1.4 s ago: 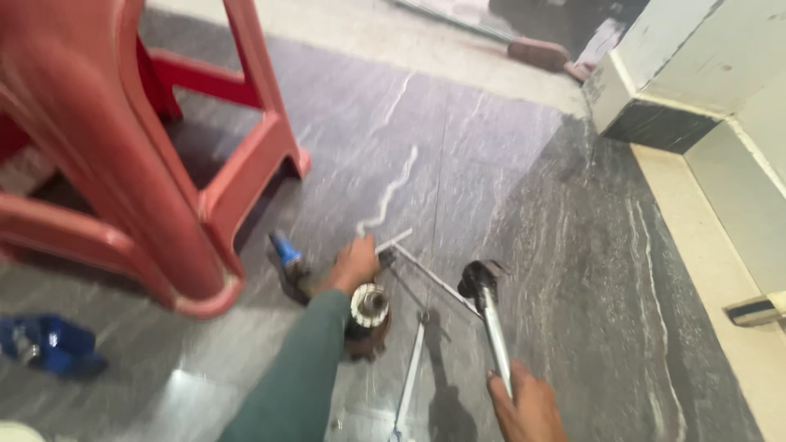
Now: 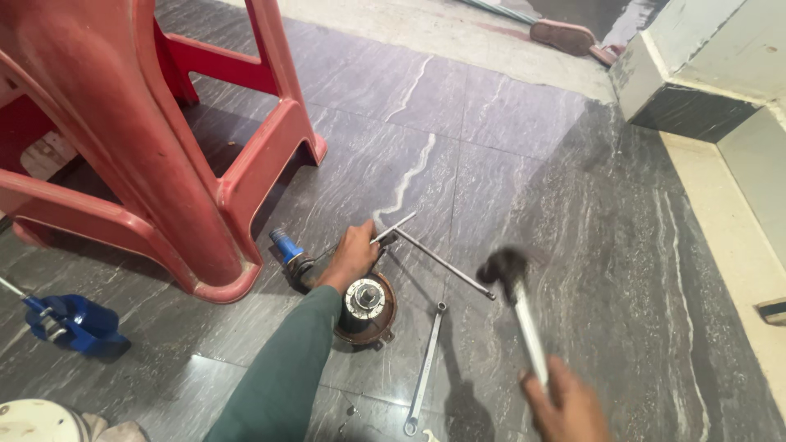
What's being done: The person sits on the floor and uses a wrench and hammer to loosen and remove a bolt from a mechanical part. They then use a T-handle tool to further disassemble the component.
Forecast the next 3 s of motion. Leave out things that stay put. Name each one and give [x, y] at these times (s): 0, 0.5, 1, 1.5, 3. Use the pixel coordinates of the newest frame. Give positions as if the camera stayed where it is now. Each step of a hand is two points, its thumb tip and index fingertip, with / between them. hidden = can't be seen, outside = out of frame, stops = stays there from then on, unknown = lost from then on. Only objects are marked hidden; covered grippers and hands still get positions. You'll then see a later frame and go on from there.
claw hammer with metal handle: [524, 317] [506, 342] [585, 299] [572, 293] [498, 329]
left hand: [377, 244]/[373, 236] [377, 242]/[368, 234] [375, 244]/[367, 235] [373, 245]/[365, 236] [366, 248]/[355, 240]
right hand: [526, 377]/[528, 374] [516, 395]/[529, 384] [580, 373]/[583, 377] [561, 368]/[568, 369] [516, 390]/[526, 348]

